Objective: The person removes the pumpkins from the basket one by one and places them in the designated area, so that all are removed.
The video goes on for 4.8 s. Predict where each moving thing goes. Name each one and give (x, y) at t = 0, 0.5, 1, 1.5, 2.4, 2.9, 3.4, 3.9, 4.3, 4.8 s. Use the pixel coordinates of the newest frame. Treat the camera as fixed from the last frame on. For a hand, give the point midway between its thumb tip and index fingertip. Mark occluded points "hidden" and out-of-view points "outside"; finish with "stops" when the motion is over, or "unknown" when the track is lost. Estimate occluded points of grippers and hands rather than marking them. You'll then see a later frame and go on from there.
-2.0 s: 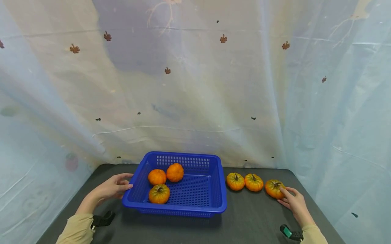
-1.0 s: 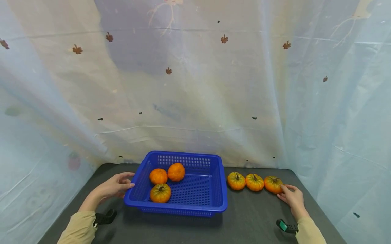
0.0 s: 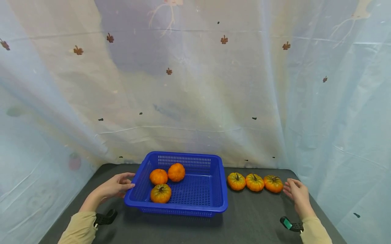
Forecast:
right hand: (287, 179) (265, 161) (234, 155) (212, 157) (182, 162) (175, 166) (167, 174) (161, 182) (158, 184) (154, 186)

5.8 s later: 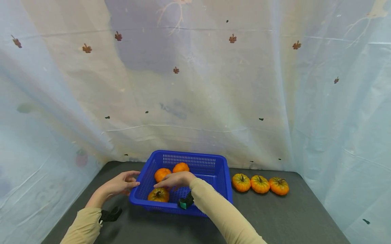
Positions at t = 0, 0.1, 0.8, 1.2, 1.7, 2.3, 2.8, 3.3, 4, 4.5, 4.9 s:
small orange-green pumpkin: (159, 196) (158, 196) (159, 195) (159, 195) (160, 194) (160, 195) (166, 191) (178, 184) (208, 181) (233, 176) (248, 192)
right hand: (153, 188) (153, 187) (154, 186) (156, 190) (158, 191) (158, 192) (165, 185) (178, 178) (209, 175) (239, 175) (253, 190)

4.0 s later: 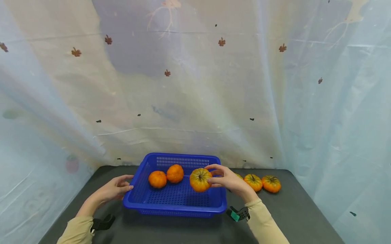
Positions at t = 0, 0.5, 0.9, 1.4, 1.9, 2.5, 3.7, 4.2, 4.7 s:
small orange-green pumpkin: (200, 180) (225, 173) (240, 189) (242, 198) (239, 198) stops
right hand: (203, 175) (232, 174) (246, 188) (248, 198) (246, 199) (250, 191) (205, 165) (192, 168) (185, 165)

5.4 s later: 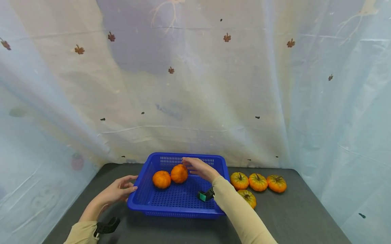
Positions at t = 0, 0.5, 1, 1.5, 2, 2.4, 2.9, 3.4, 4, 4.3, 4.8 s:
small orange-green pumpkin: (179, 174) (179, 174) (179, 174) (180, 178) (178, 180) (179, 184) (182, 187) (185, 190) (189, 184) (196, 176) (219, 167)
right hand: (180, 161) (177, 160) (175, 162) (173, 168) (173, 175) (174, 178) (177, 182) (181, 188) (185, 183) (191, 175) (216, 166)

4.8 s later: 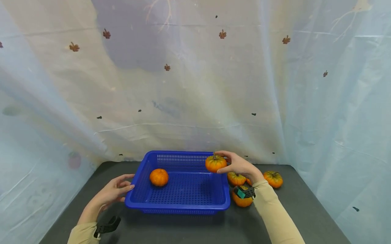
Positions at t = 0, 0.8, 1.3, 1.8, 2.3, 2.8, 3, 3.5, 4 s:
small orange-green pumpkin: (216, 163) (247, 173) (261, 186) (267, 193) (265, 196) stops
right hand: (213, 163) (246, 173) (261, 186) (266, 193) (263, 195) (260, 195) (259, 195) (264, 189) (250, 175)

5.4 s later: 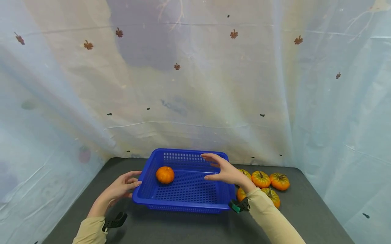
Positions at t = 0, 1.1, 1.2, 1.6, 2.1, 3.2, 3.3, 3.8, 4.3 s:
small orange pumpkin: (165, 175) (165, 175) (165, 175) (165, 175) (165, 175) (163, 179) (163, 180) (162, 183) (166, 186)
right hand: (202, 166) (171, 169) (169, 170) (164, 171) (162, 175) (161, 179) (161, 180) (159, 183) (159, 184)

